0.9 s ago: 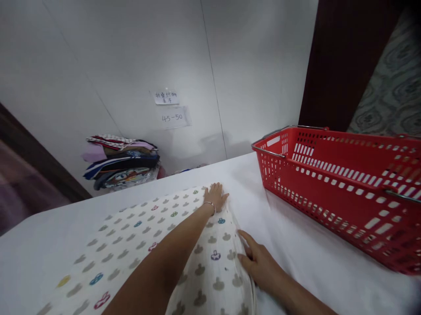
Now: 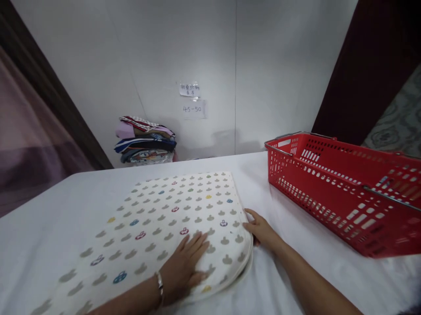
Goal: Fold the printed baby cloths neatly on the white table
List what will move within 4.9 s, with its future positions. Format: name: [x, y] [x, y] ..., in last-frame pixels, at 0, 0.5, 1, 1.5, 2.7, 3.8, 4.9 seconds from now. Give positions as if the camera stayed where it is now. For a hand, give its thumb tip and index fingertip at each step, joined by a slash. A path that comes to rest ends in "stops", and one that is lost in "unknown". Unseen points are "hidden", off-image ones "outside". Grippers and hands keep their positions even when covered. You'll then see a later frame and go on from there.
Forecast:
left hand: [205, 275]/[211, 243] outside/[188, 300] outside/[185, 291] [234, 277]/[236, 275] [230, 264]/[232, 266] [226, 266]/[227, 270] [227, 257]/[225, 268]
right hand: [244, 223]/[243, 211] [246, 229]/[251, 215] [246, 256]/[257, 240] [251, 276]/[253, 264] [244, 268]/[237, 266] [240, 262]/[231, 261] [240, 260]/[231, 256]

